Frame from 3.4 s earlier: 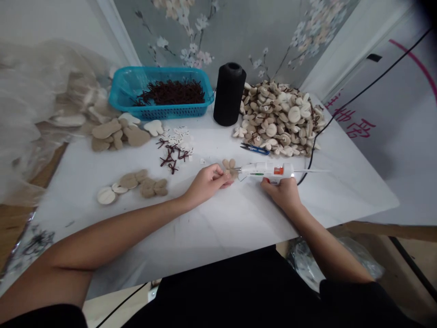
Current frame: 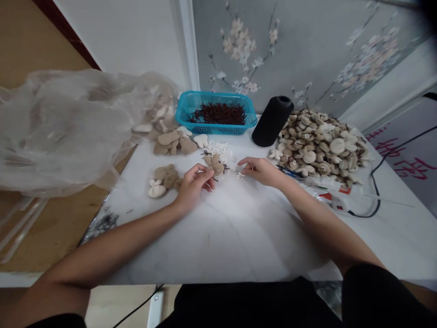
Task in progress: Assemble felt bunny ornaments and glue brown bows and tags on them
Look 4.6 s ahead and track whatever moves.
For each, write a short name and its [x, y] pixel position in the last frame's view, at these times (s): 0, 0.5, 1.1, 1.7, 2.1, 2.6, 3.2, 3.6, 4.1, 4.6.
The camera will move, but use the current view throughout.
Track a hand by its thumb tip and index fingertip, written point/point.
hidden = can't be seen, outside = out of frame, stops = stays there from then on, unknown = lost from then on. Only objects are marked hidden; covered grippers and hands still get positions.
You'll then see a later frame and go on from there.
felt bunny: [214, 165] [221, 168] [228, 176] [229, 182] [230, 181] [230, 179] [237, 199] [236, 197] [228, 199] [225, 201]
small white tag: hidden hidden hidden [233, 189] [232, 189] [233, 187] [238, 210] [235, 209] [226, 208] [221, 207]
left hand: [214, 171]/[209, 175] [220, 175]/[214, 178] [228, 183]/[220, 185] [229, 187]/[223, 190] [230, 186]/[226, 189] [232, 189]/[222, 193] [232, 208]/[225, 207] [230, 207]/[223, 206] [224, 202]/[219, 206] [221, 203]/[217, 204]
right hand: [245, 171]/[239, 169] [253, 177]/[248, 177] [258, 181]/[254, 178] [239, 187]/[236, 188] [237, 186]/[236, 185] [237, 187]/[243, 174] [240, 174]/[239, 165] [226, 170]/[228, 171] [231, 169]/[229, 171] [232, 172]/[229, 175]

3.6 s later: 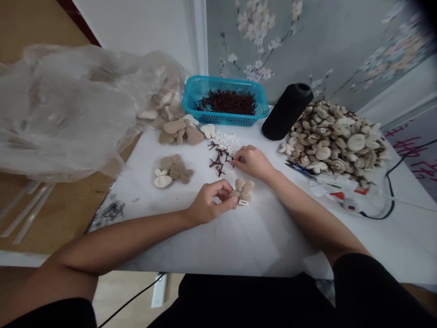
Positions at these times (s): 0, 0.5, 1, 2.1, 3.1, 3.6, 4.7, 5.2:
felt bunny: [244, 190] [234, 192] [232, 193] [230, 198] [230, 197] [242, 179] [245, 179] [236, 174]
small white tag: [243, 202] [232, 201] [227, 199] [228, 202] [229, 202] [243, 188] [249, 186] [242, 171]
brown ribbon bow: [229, 159] [235, 164] [236, 166] [231, 194] [233, 196] [242, 180] [245, 179] [235, 173]
left hand: [237, 200]/[230, 199] [231, 194]/[225, 198] [227, 195]/[222, 197] [228, 199]/[226, 199] [229, 199]/[224, 198] [238, 186]/[230, 188] [239, 186]/[235, 195] [181, 175]/[186, 165]
right hand: [232, 161]/[235, 163] [238, 161]/[236, 162] [240, 164]/[236, 167] [236, 194]/[232, 197] [239, 192]/[236, 196] [252, 174]/[246, 163] [259, 173]/[251, 166] [346, 205]/[368, 209]

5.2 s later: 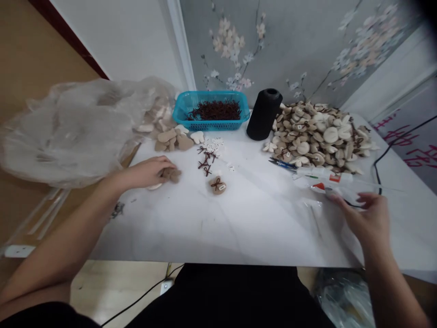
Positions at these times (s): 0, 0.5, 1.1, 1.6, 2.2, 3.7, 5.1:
white hot glue gun: [329, 180] [333, 184] [297, 189] [297, 189] [313, 190] [328, 177] [312, 179]
felt bunny: [171, 174] [238, 178] [251, 186] [251, 186] [252, 185] [256, 187] [215, 173]
left hand: [170, 179]/[177, 170] [235, 184]/[232, 180] [253, 191]/[244, 193] [253, 192]/[245, 193] [252, 190]/[244, 191] [251, 193]/[249, 191] [216, 175]/[212, 177]
right hand: [327, 197]/[349, 199] [305, 191]/[318, 209] [287, 198]/[295, 206] [289, 198]/[298, 206] [294, 195]/[306, 206] [309, 183]/[320, 192] [236, 167]/[232, 167]

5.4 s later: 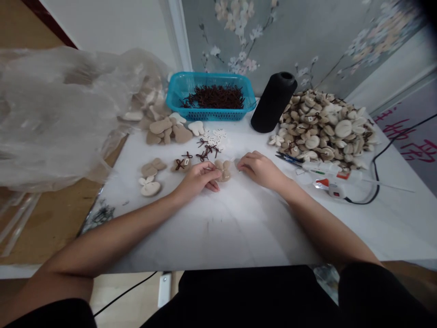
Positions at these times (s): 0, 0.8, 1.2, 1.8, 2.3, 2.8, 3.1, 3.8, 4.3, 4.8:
felt bunny: [223, 170] [223, 171] [223, 170] [225, 170] [226, 170] [226, 172] [227, 172] [227, 185] stops
small white tag: [236, 168] [228, 177] [227, 177] [227, 178] [230, 177] [229, 179] [230, 180] [228, 195] [224, 195] [222, 192]
brown ribbon bow: hidden hidden hidden hidden hidden hidden hidden hidden [200, 143] [227, 158]
left hand: [223, 172]/[217, 173] [224, 173]/[217, 174] [224, 173]/[217, 174] [226, 176]/[218, 176] [226, 175]/[217, 175] [228, 177]/[218, 177] [227, 177]/[217, 177] [227, 190]/[219, 188] [224, 189]/[217, 188] [227, 185]/[227, 187]
right hand: [244, 166]/[239, 170] [235, 174]/[231, 175] [231, 174]/[233, 169] [229, 180]/[238, 163] [238, 183]/[235, 156] [231, 179]/[233, 157] [238, 170]/[238, 151] [214, 142]/[214, 143] [201, 141]/[202, 144] [231, 157]/[227, 159]

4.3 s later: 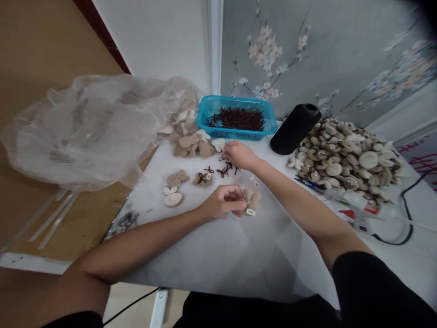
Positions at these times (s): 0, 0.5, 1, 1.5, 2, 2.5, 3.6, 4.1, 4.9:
felt bunny: [203, 179] [203, 179] [203, 179] [203, 179] [203, 179] [203, 179] [213, 184] [238, 178] [277, 168]
felt bunny: [250, 200] [250, 202] [252, 204] [250, 206] [251, 206] [253, 203] [253, 202] [261, 201] [275, 200]
small white tag: [251, 212] [246, 209] [249, 210] [249, 211] [249, 211] [249, 210] [252, 207] [260, 203] [271, 198]
brown ribbon bow: [223, 157] [253, 175] [253, 203] [251, 204] [252, 204] [252, 203] [295, 158] stops
left hand: [250, 207]/[241, 203] [251, 202]/[249, 204] [251, 202]/[252, 205] [251, 202]/[252, 205] [251, 202]/[251, 204] [251, 202]/[249, 203] [218, 189]/[222, 176] [263, 215]/[272, 207] [274, 213]/[274, 190]
right hand: [225, 156]/[225, 158] [258, 175]/[254, 177] [260, 203]/[255, 204] [258, 204]/[253, 206] [257, 204]/[254, 205] [263, 197]/[261, 197] [285, 236]/[288, 233] [306, 244]/[317, 253] [409, 237]/[414, 245]

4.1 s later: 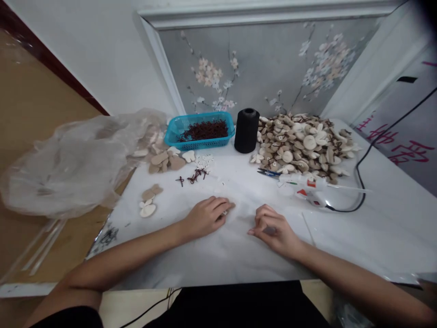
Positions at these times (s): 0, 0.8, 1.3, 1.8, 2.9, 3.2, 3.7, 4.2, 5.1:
white hot glue gun: [307, 186] [307, 186] [307, 186] [319, 190] [272, 194] stops
felt bunny: [206, 185] [241, 169] stops
felt bunny: [218, 201] [228, 198] [246, 157] [242, 160] stops
felt bunny: [147, 209] [147, 209] [147, 209] [145, 210] [222, 193] [225, 195] [225, 196] [224, 195] [222, 193]
small white tag: [219, 203] [231, 197] hidden hidden hidden hidden hidden hidden hidden
left hand: [225, 214]/[234, 205] [234, 210]/[235, 190] [248, 169]/[252, 161] [155, 213]/[139, 217] [228, 199]/[230, 209] [228, 201]/[231, 213] [228, 202]/[231, 213] [229, 202]/[230, 214] [228, 197]/[226, 210]
right hand: [251, 231]/[260, 237] [336, 207]/[341, 213] [321, 204]/[335, 192] [303, 196]/[312, 193] [262, 201]/[269, 208] [264, 202]/[270, 208] [265, 205]/[270, 210] stops

